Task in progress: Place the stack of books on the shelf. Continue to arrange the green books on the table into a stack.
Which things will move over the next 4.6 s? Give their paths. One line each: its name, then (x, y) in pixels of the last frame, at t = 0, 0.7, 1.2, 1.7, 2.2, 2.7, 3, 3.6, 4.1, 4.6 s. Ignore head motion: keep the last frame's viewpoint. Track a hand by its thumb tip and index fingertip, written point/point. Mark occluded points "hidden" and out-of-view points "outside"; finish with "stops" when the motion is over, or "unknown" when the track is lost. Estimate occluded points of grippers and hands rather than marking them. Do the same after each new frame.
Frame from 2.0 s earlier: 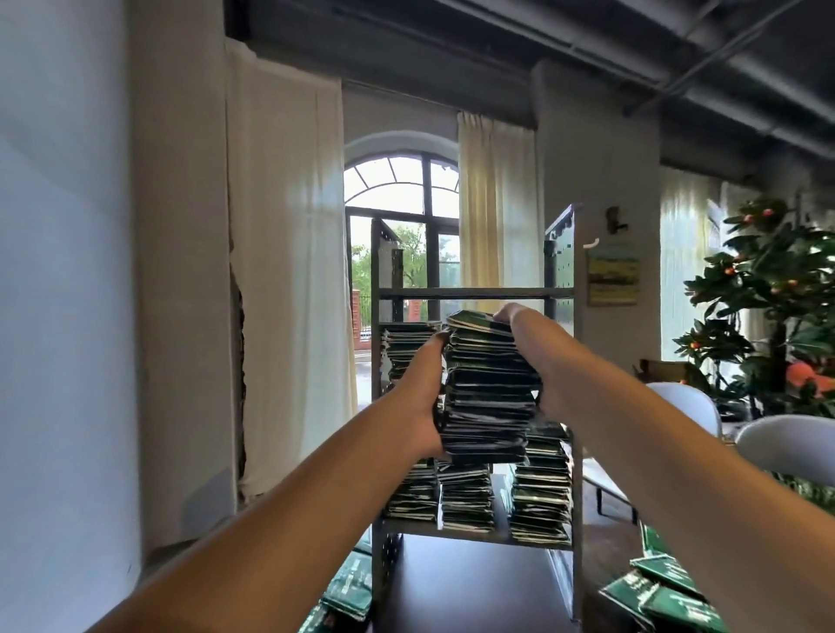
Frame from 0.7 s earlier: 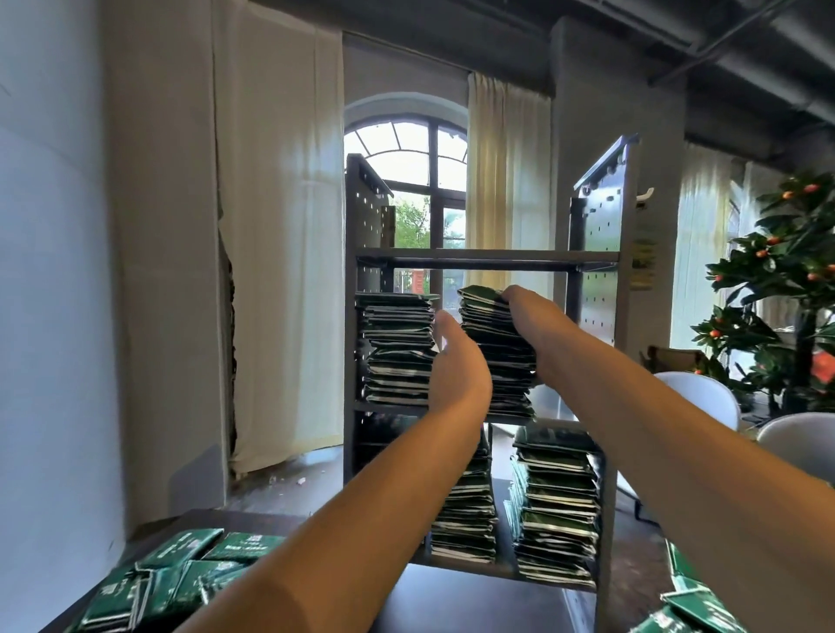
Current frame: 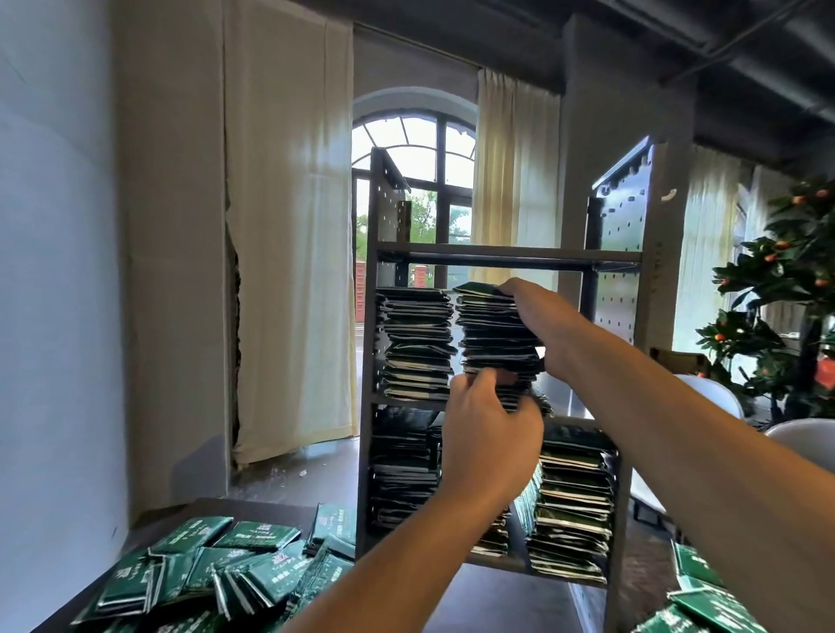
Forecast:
left hand: (526, 390)/(531, 380) (497, 395)/(508, 390) (432, 414)/(445, 414) outside/(216, 622) outside outside outside outside outside outside
right hand: (501, 293)/(492, 311) (513, 284)/(514, 306) (535, 356)/(529, 337) outside outside outside outside outside outside outside/(309, 627)

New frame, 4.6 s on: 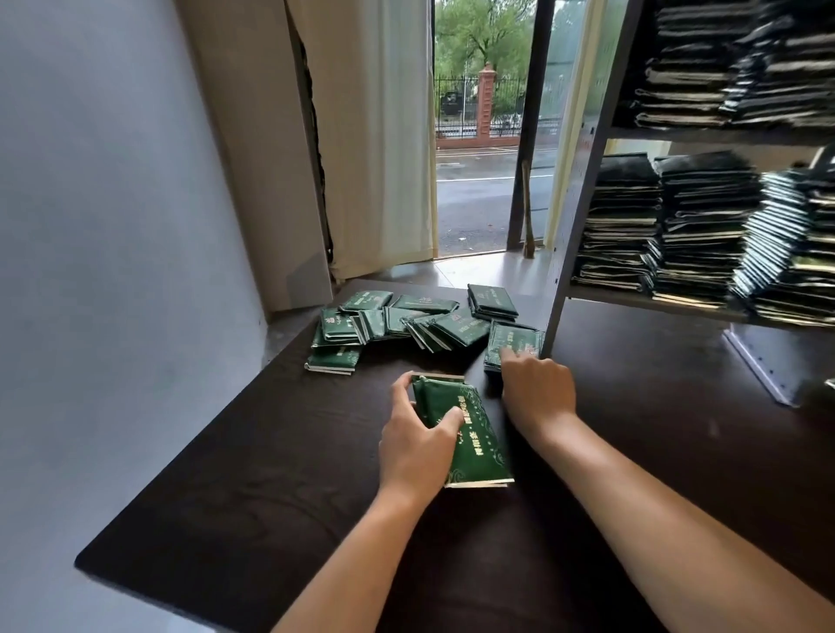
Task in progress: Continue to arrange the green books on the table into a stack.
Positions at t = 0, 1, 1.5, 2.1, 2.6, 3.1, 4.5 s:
bundle of green booklets: (459, 431) (446, 432) (421, 414) (426, 415) (420, 415) (420, 408) (426, 418)
green booklet: (513, 345) (476, 407) hidden hidden hidden hidden hidden
green booklet: hidden (508, 342) (498, 379) (484, 410) (479, 412) (472, 367) hidden
green booklet: (462, 326) (462, 326) (462, 326) (462, 326) (462, 326) hidden (429, 372)
left hand: (462, 407)/(417, 369) (441, 406)/(450, 376) (423, 402)/(416, 380) (435, 402)/(427, 381) (433, 402)/(429, 382) (417, 385)/(419, 378) (405, 361)/(406, 363)
right hand: (518, 363)/(506, 358) (485, 372)/(479, 359) (479, 386)/(482, 377) (505, 393)/(495, 362) (469, 379)/(471, 369) (473, 350)/(477, 346) (482, 385)/(456, 375)

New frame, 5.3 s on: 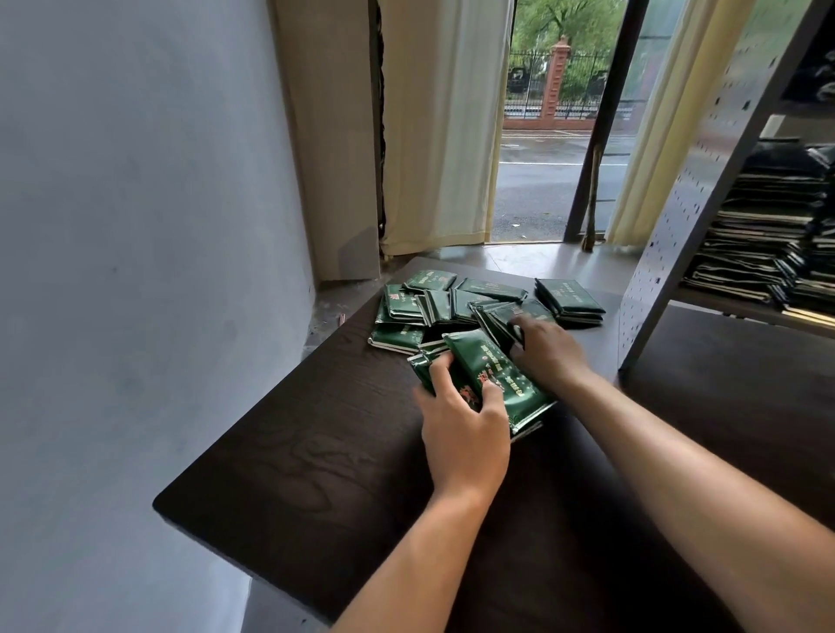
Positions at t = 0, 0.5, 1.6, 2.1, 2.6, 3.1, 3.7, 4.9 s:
bundle of green booklets: (488, 385) (492, 390) (489, 382) (495, 402) (480, 376) stops
green booklet: (522, 317) (532, 334) hidden hidden hidden hidden hidden hidden
green booklet: hidden hidden (515, 319) (503, 360) hidden hidden hidden hidden
green booklet: hidden hidden hidden (509, 318) (501, 318) (506, 318) (491, 358) hidden
green booklet: hidden hidden hidden hidden hidden hidden (480, 310) (521, 321)
left hand: (491, 377)/(458, 350) (484, 374)/(468, 338) (494, 379)/(453, 347) (461, 365)/(451, 346) (476, 369)/(433, 351) (474, 367)/(428, 346) (474, 359)/(434, 344) (471, 363)/(442, 345)
right hand: (516, 347)/(509, 315) (568, 330)/(547, 314) (504, 334)/(501, 311) (555, 386)/(522, 369) (510, 349)/(500, 329) (516, 331)/(511, 315) (542, 373)/(497, 339) (538, 335)/(519, 312)

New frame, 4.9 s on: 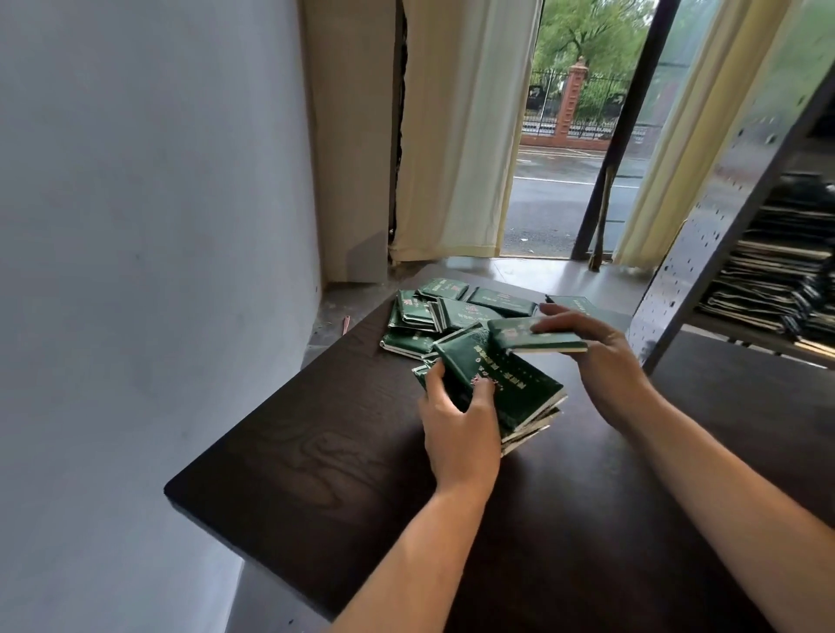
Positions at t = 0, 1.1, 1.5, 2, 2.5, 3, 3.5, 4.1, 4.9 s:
bundle of green booklets: (498, 386) (469, 372) (482, 379) (492, 373) (456, 360) (468, 368) (499, 378) (557, 403) (524, 406)
green booklet: (467, 315) (463, 316) (536, 318) (503, 363) hidden hidden hidden hidden hidden
green booklet: hidden hidden (461, 316) (461, 316) (496, 311) (527, 305) (509, 370) hidden hidden
left hand: (485, 373)/(456, 353) (455, 361)/(422, 350) (471, 365)/(429, 351) (491, 364)/(465, 346) (449, 359)/(426, 343) (458, 360)/(433, 349) (513, 355)/(482, 344) (594, 451)/(494, 331) (533, 385)/(433, 342)
right hand: (551, 350)/(536, 326) (477, 328)/(472, 311) (551, 329)/(532, 315) (536, 367)/(504, 312) (435, 332)/(460, 312) (548, 315)/(526, 301) (546, 378)/(516, 365) (586, 451)/(569, 342) (552, 325)/(564, 306)

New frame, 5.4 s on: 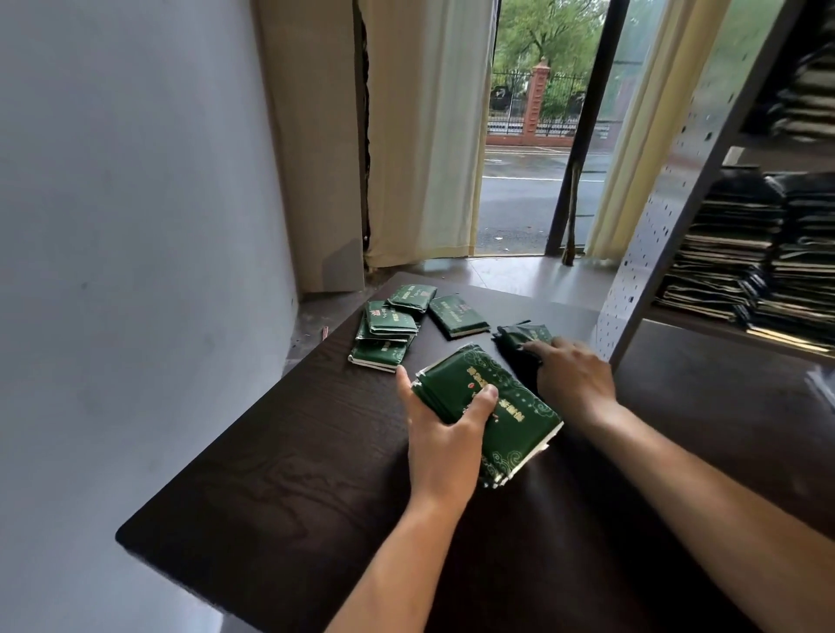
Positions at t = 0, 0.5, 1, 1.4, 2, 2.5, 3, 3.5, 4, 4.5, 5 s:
bundle of green booklets: (488, 411) (496, 418) (494, 413) (490, 410) (477, 402) (511, 417) (539, 420) (546, 425) (530, 438) (507, 425) (461, 402)
small bunch of green booklets: (524, 343) (530, 367) (499, 387) (491, 385) (495, 374) (541, 406) hidden hidden hidden hidden hidden
left hand: (498, 388)/(405, 355) (514, 387)/(425, 350) (480, 382)/(427, 354) (474, 384)/(428, 359) (464, 370)/(450, 369) (526, 406)/(424, 340) (570, 493)/(472, 353) (582, 500)/(481, 353) (563, 468)/(516, 374) (503, 406)/(471, 359) (454, 382)/(388, 361)
right hand: (543, 361)/(522, 339) (548, 385)/(531, 348) (538, 383)/(533, 370) (543, 424)/(535, 377) (484, 406)/(485, 364) (539, 416)/(542, 345) (582, 489)/(546, 375) (587, 491)/(547, 392) (568, 462)/(547, 379) (537, 405)/(508, 403) (479, 343)/(481, 325)

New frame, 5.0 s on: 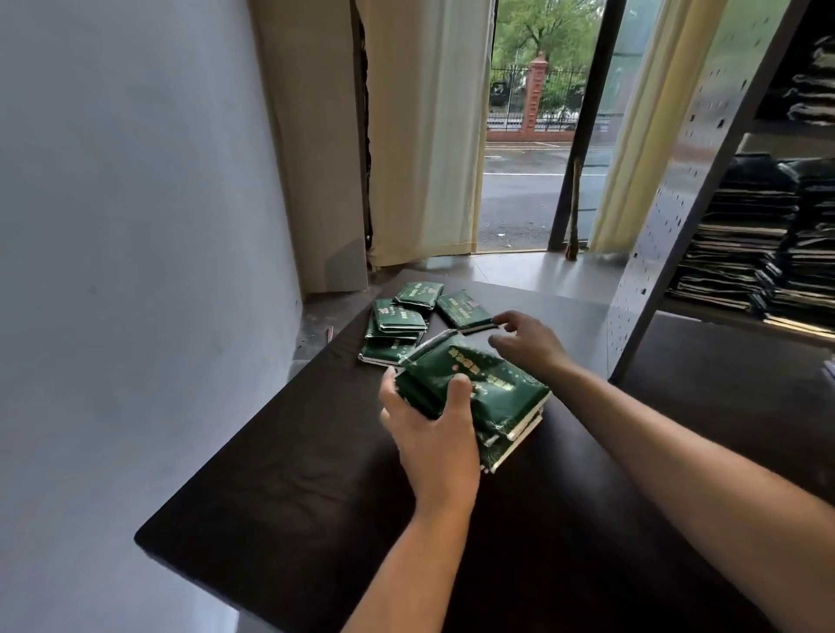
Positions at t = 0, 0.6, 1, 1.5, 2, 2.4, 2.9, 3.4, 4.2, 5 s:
bundle of green booklets: (476, 398) (474, 397) (474, 399) (473, 402) (480, 400) (482, 395) (479, 400) (435, 378) (388, 376) (592, 447)
green booklet: (466, 312) (466, 321) (523, 305) (492, 367) (531, 332) (523, 328) (500, 379) (438, 367) (388, 367) (587, 429)
loose pile of green booklets: (398, 324) (398, 324) (398, 324) (398, 324) (398, 324) (398, 324) (398, 324) (398, 324) (400, 310) (736, 597)
left hand: (470, 378)/(401, 358) (464, 376)/(397, 364) (468, 377)/(402, 363) (473, 380)/(413, 358) (474, 376)/(419, 361) (481, 374)/(419, 356) (460, 363)/(414, 346) (429, 363)/(362, 357) (377, 369)/(304, 383) (597, 430)/(554, 403)
right hand: (490, 338)/(491, 321) (472, 335)/(490, 342) (582, 309)/(571, 313) (494, 382)/(490, 346) (548, 345)/(532, 328) (537, 311)/(517, 327) (479, 363)/(473, 343) (474, 299)/(465, 308) (368, 339)/(375, 310) (700, 622)/(622, 517)

